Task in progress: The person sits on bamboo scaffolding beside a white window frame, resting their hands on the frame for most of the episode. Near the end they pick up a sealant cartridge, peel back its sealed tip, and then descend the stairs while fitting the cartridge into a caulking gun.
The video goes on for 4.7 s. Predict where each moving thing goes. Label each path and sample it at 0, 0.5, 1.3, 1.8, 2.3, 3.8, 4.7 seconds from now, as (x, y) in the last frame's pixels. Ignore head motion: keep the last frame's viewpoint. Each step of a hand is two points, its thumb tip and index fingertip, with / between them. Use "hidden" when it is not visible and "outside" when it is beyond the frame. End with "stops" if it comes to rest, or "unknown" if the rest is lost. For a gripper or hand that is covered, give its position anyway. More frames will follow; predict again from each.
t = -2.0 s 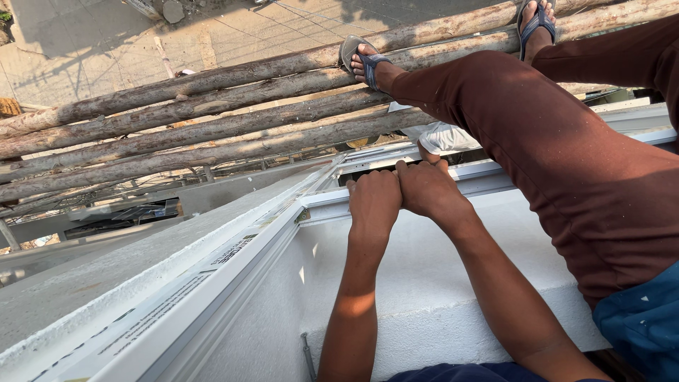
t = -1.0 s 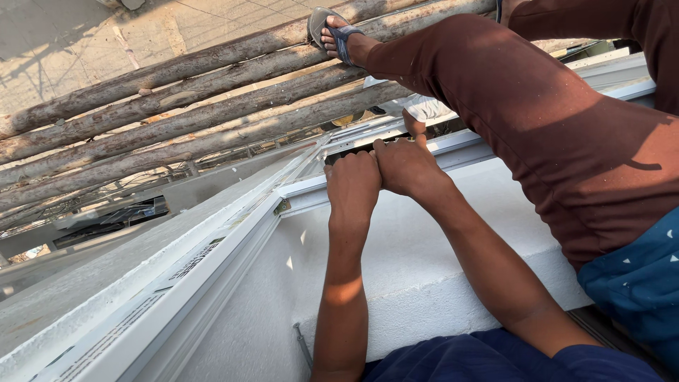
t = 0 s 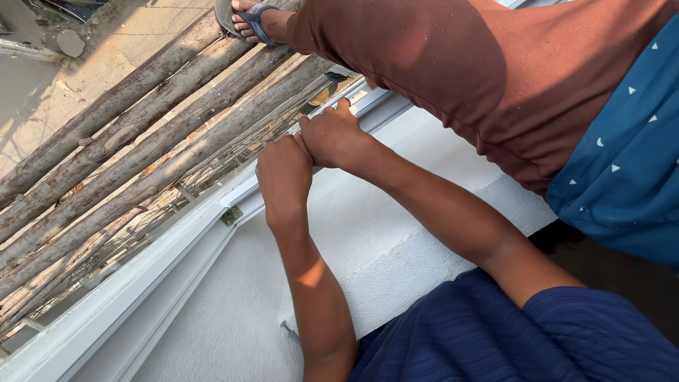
left hand: (297, 136)/(299, 158) (299, 139)/(295, 154) (300, 139)/(303, 151) (303, 141)/(306, 151) (304, 138)/(310, 144) (303, 129)/(306, 137) (301, 127)/(305, 134)
right hand: (308, 147)/(312, 130) (306, 151)/(307, 137) (318, 147)/(318, 126) (320, 149)/(319, 125) (322, 140)/(320, 117) (320, 137)/(319, 117) (318, 135)/(317, 108)

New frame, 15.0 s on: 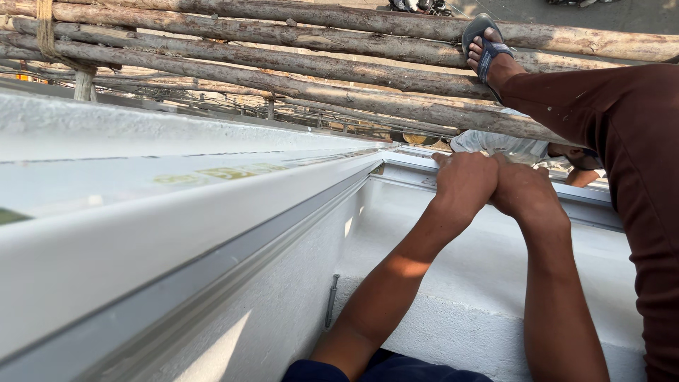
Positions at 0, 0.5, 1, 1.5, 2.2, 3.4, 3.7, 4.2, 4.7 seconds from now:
left hand: (481, 176)/(480, 178) (479, 179)/(478, 178) (478, 178)/(477, 180) (476, 178)/(475, 183) (470, 182)/(462, 187) (474, 177)/(463, 190) (473, 178)/(464, 190) (479, 171)/(456, 189) (478, 170)/(455, 187)
right hand: (482, 186)/(497, 167) (483, 187)/(499, 172) (480, 189)/(499, 168) (478, 189)/(499, 168) (462, 193)/(478, 179) (467, 193)/(483, 184) (469, 194)/(485, 183) (462, 189)/(485, 182) (467, 185)/(485, 181)

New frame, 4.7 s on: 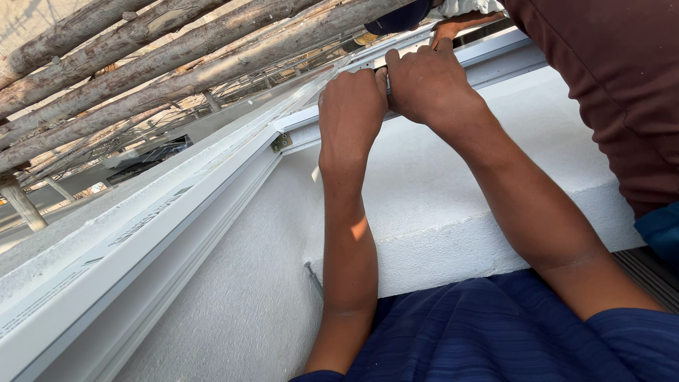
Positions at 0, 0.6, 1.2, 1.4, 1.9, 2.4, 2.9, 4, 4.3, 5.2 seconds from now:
left hand: (383, 70)/(373, 100) (384, 72)/(377, 104) (381, 76)/(378, 95) (383, 73)/(378, 96) (385, 73)/(378, 93) (384, 71)/(377, 93) (388, 71)/(379, 101) (386, 72)/(382, 95) (383, 74)/(375, 101) (372, 79)/(365, 87)
right hand: (388, 87)/(405, 70) (392, 84)/(407, 67) (392, 96)/(410, 62) (395, 86)/(411, 67) (397, 92)/(410, 62) (395, 93)/(408, 60) (394, 93)/(412, 69) (405, 83)/(408, 70) (390, 96)/(410, 71) (389, 98)/(411, 65)

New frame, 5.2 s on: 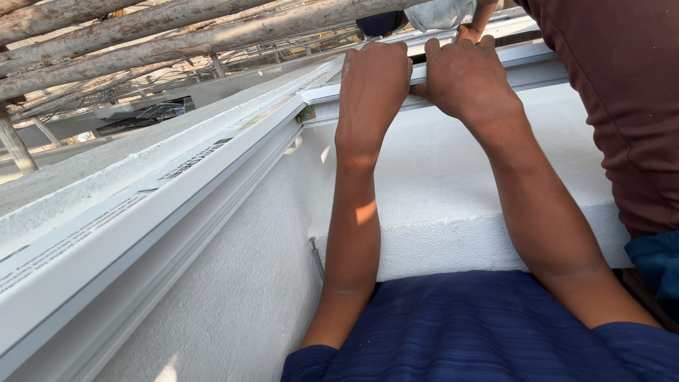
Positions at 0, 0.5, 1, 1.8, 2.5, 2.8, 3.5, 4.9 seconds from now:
left hand: (405, 65)/(397, 73) (418, 74)/(418, 70) (417, 71)/(417, 74) (420, 63)/(404, 86) (412, 43)/(419, 43) (402, 36)/(416, 36) (398, 36)/(420, 42) (393, 71)/(393, 88)
right hand: (415, 88)/(442, 60) (433, 74)/(436, 58) (427, 82)/(442, 59) (425, 73)/(441, 68) (411, 88)/(440, 61) stops

